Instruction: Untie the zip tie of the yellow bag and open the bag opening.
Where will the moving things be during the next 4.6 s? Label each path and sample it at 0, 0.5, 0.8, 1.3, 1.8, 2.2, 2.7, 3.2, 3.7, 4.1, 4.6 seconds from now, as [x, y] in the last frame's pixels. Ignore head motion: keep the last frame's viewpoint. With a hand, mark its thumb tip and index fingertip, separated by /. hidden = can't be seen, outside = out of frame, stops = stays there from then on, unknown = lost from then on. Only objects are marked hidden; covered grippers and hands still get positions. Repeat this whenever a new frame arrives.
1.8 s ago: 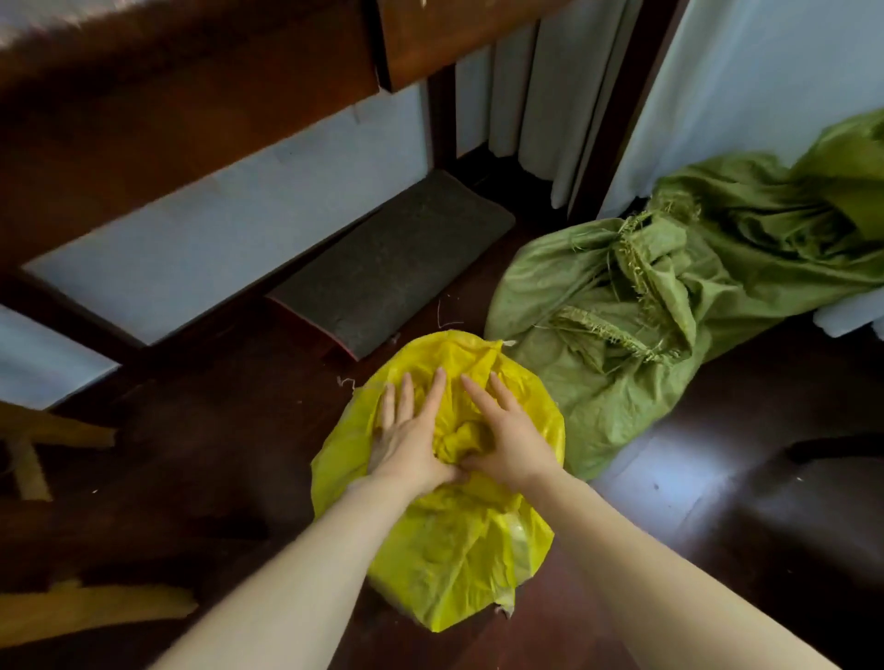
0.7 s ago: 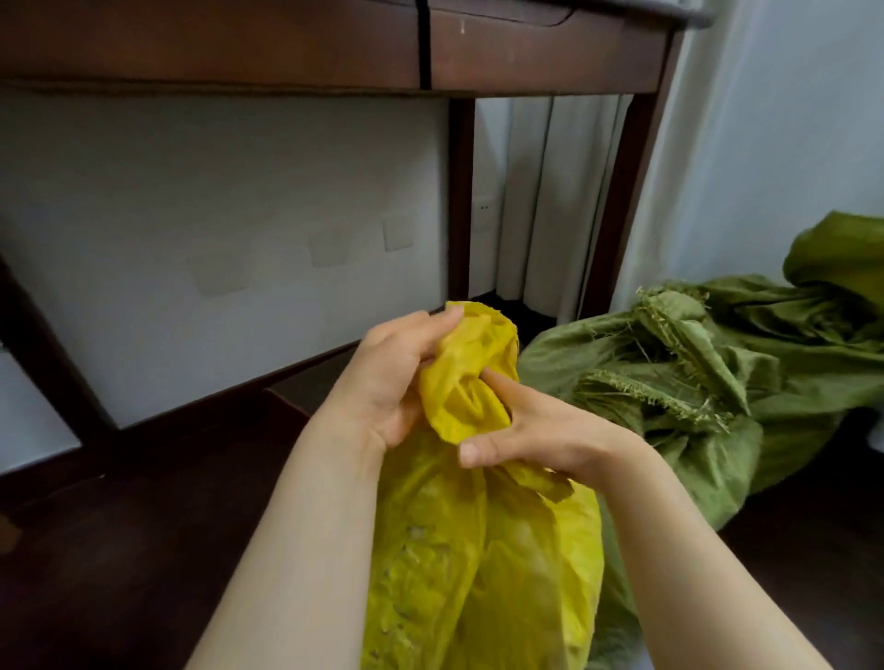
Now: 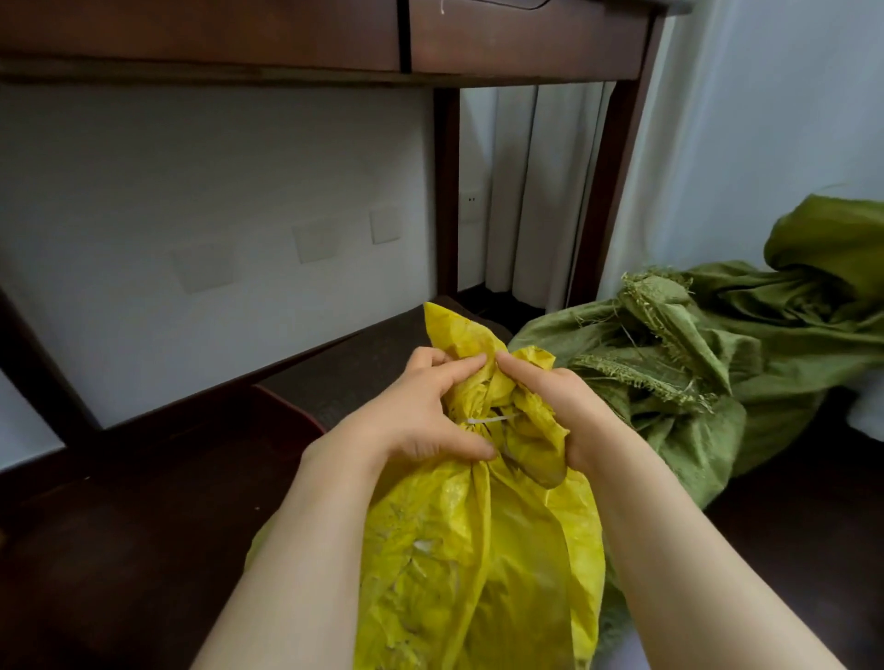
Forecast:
yellow woven bag: [470, 511] [465, 529] [456, 535] [458, 548] [448, 525] [451, 530] [458, 528] [462, 524] [465, 517] [469, 530] [462, 534]
white zip tie: [486, 420] [465, 417] [467, 411] [452, 420] [447, 416] [451, 418] [455, 420] [460, 422] [465, 423] [461, 425] [460, 433]
left hand: [497, 451]/[489, 347] [480, 449]/[459, 372] [477, 451]/[476, 380] [483, 456]/[479, 411] [443, 422]/[455, 409] [453, 427]/[463, 411] [459, 432]/[466, 413] [460, 424]/[466, 410] [467, 415]/[467, 409] [462, 437]/[455, 435] [455, 437]/[457, 438]
right hand: [489, 358]/[487, 386] [471, 367]/[441, 361] [460, 421]/[441, 395] [447, 419]/[431, 411] [449, 422]/[451, 414] [443, 422]/[463, 419] [450, 422]/[469, 419] [470, 420]/[457, 414] [467, 412]/[444, 413] [465, 426]/[454, 409] [467, 434]/[461, 434]

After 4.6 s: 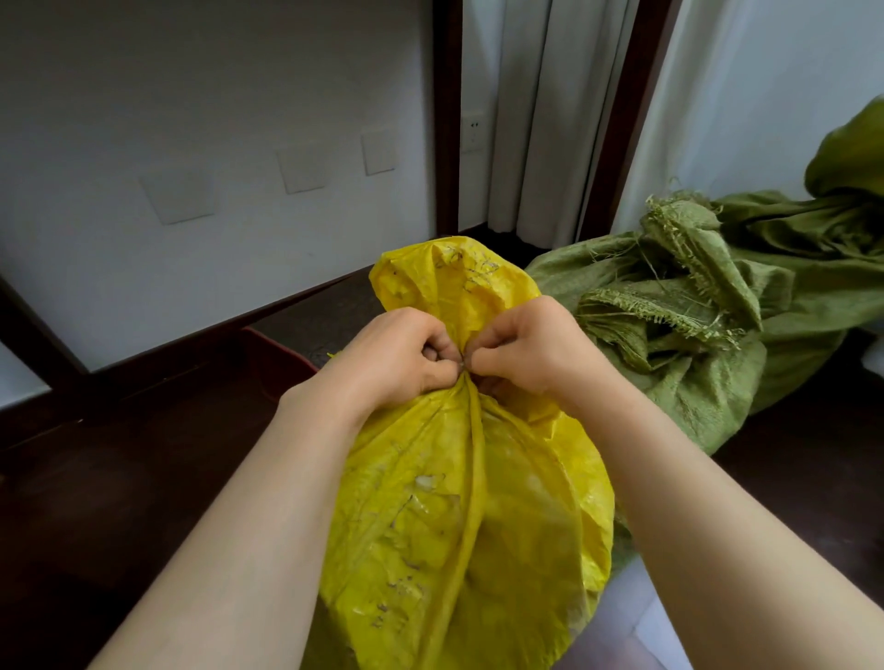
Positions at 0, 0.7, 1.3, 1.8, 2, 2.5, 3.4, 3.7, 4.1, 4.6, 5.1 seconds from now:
white zip tie: [463, 366] [467, 369] [470, 361] [470, 353] [467, 356] [470, 364] [474, 355] [478, 351] [480, 346] [481, 347] [472, 315]
left hand: [457, 371]/[459, 371] [464, 373]/[465, 375] [470, 362]/[473, 363] [472, 353]/[471, 358] [466, 371]/[467, 365] [467, 376]/[467, 371] [470, 361]/[473, 360] [476, 355]/[476, 355] [479, 346]/[478, 349] [479, 347]/[477, 352] [473, 310]/[464, 320]
right hand: [471, 367]/[464, 366] [475, 372]/[464, 363] [477, 369]/[470, 356] [477, 357]/[473, 349] [470, 362]/[465, 355] [470, 366]/[466, 360] [481, 359]/[474, 350] [487, 357]/[479, 343] [489, 355]/[483, 338] [487, 354]/[486, 341] [510, 358]/[499, 347]

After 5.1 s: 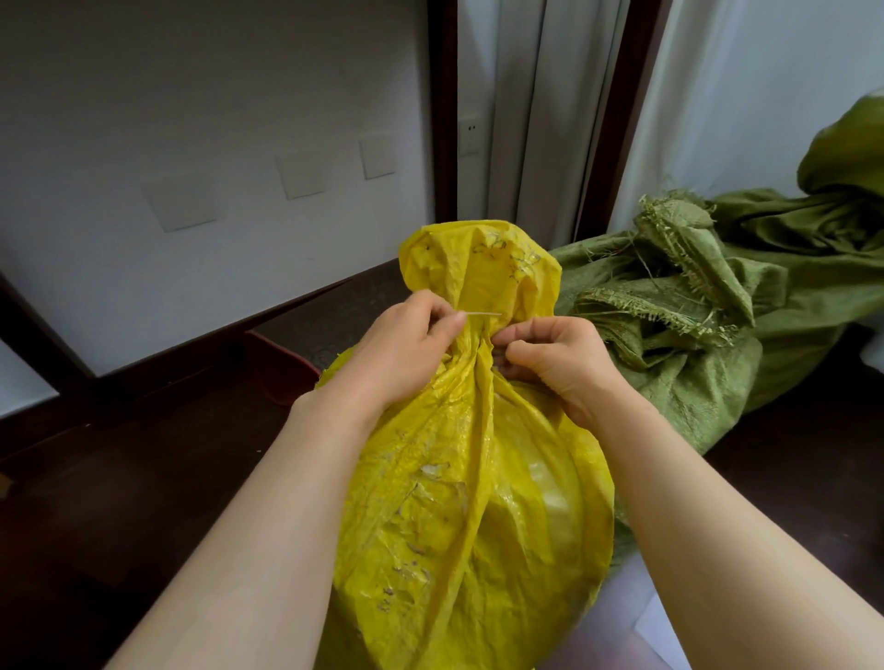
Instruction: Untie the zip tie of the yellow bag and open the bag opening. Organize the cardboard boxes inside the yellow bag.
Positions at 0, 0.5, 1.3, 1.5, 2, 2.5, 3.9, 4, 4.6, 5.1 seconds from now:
yellow woven bag: [470, 463] [466, 454] [471, 428] [482, 438] [482, 438] [482, 438] hidden hidden [438, 375] [436, 476]
white zip tie: [467, 315] [443, 285] [313, 136] [365, 140] outside outside hidden hidden hidden hidden
left hand: [468, 310]/[459, 320] [453, 294]/[459, 302] [326, 145]/[326, 144] [374, 136]/[377, 137] outside outside outside outside [447, 228]/[415, 209] [407, 391]/[391, 355]
right hand: [505, 356]/[494, 346] [486, 355]/[491, 339] [502, 183]/[513, 276] [435, 222]/[476, 227] [559, 84]/[537, 55] outside outside outside [476, 247]/[504, 260] [470, 367]/[481, 348]

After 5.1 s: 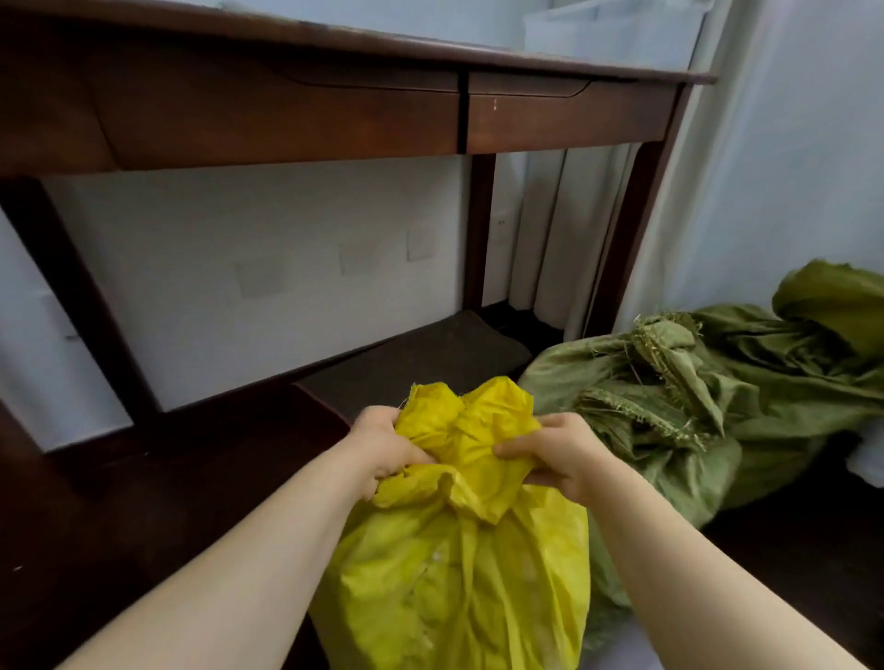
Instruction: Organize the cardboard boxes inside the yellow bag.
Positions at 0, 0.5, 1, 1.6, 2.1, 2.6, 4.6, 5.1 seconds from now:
yellow woven bag: [463, 539] [473, 527] [458, 468] [450, 485] [455, 484] [439, 476] [386, 474] [409, 454]
left hand: [445, 469]/[433, 439] [506, 393]/[459, 411] [409, 294]/[397, 308] [374, 428]/[380, 404] [486, 371]/[458, 311] [389, 408]/[398, 417] [277, 408]/[245, 411] [312, 418]/[302, 428]
right hand: [492, 456]/[501, 438] [555, 453]/[520, 394] [537, 402]/[546, 376] [494, 332]/[479, 310] [496, 328]/[527, 339] [557, 371]/[581, 379] [445, 430]/[431, 426] [408, 380]/[430, 341]

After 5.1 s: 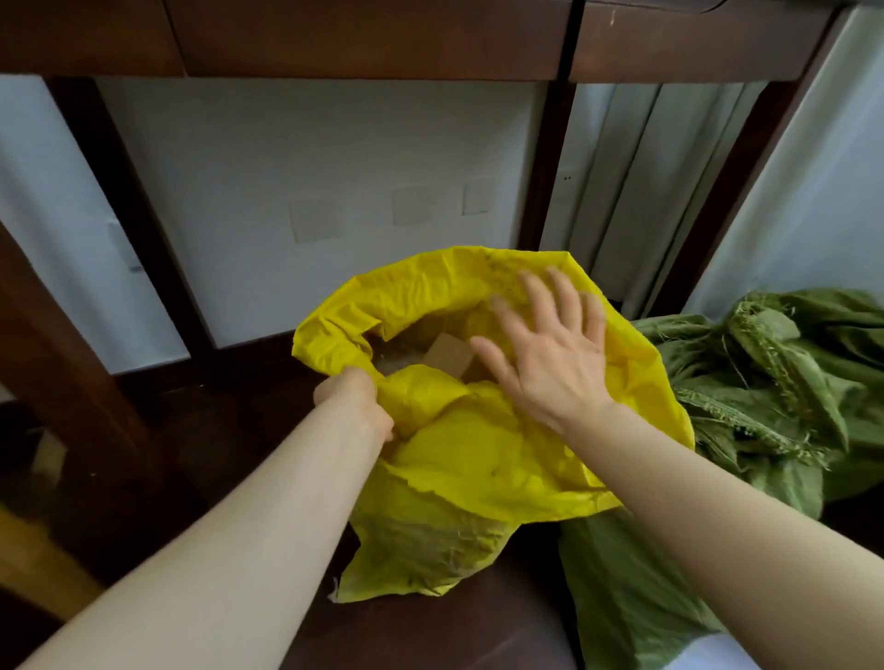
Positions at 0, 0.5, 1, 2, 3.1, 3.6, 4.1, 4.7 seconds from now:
yellow woven bag: [470, 421] [434, 425] [445, 423] [459, 478] [436, 496] [407, 463] [410, 465] [421, 462]
left hand: [366, 371]/[354, 380] [325, 356]/[348, 365] [295, 381]/[318, 383] [479, 308]/[453, 336] [402, 364]/[369, 371] unknown
right hand: [475, 342]/[499, 301] [536, 400]/[542, 423] [603, 371]/[566, 371] [576, 390]/[574, 429] [435, 381]/[446, 354] [377, 428]/[391, 382] [449, 493]/[470, 473] [502, 430]/[534, 400]

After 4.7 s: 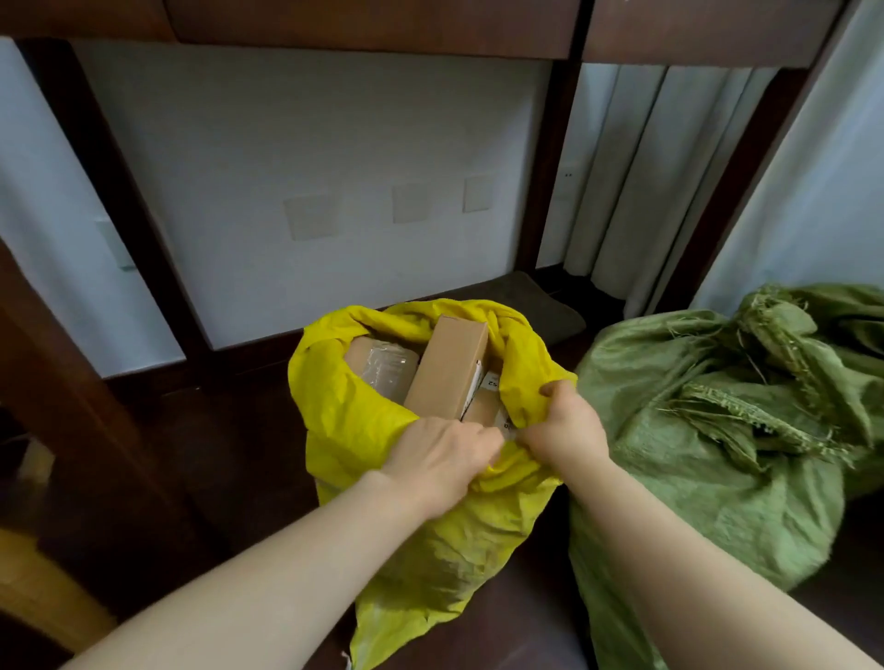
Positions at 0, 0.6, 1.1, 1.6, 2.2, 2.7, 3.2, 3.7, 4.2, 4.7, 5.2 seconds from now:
yellow woven bag: [428, 463] [428, 466] [456, 472] [438, 483] [407, 481] [408, 486] [423, 470] [403, 476] [371, 447] [369, 440] [377, 441]
left hand: [460, 437]/[484, 443] [474, 386]/[470, 340] [528, 323]/[509, 329] [485, 308]/[475, 288] [481, 531]/[477, 494] [457, 494]/[466, 396] [483, 455]/[481, 392] [438, 503]/[478, 450] [414, 499]/[389, 391] [420, 472]/[439, 413] [393, 443]/[398, 459]
right hand: [512, 429]/[545, 397] [528, 390]/[518, 398] [561, 393]/[533, 415] [550, 411]/[550, 431] [508, 406]/[488, 364] [477, 366]/[447, 345] [484, 317]/[476, 307] [506, 443]/[533, 379] [409, 374]/[489, 359] [471, 413]/[483, 404] [477, 356]/[452, 401]

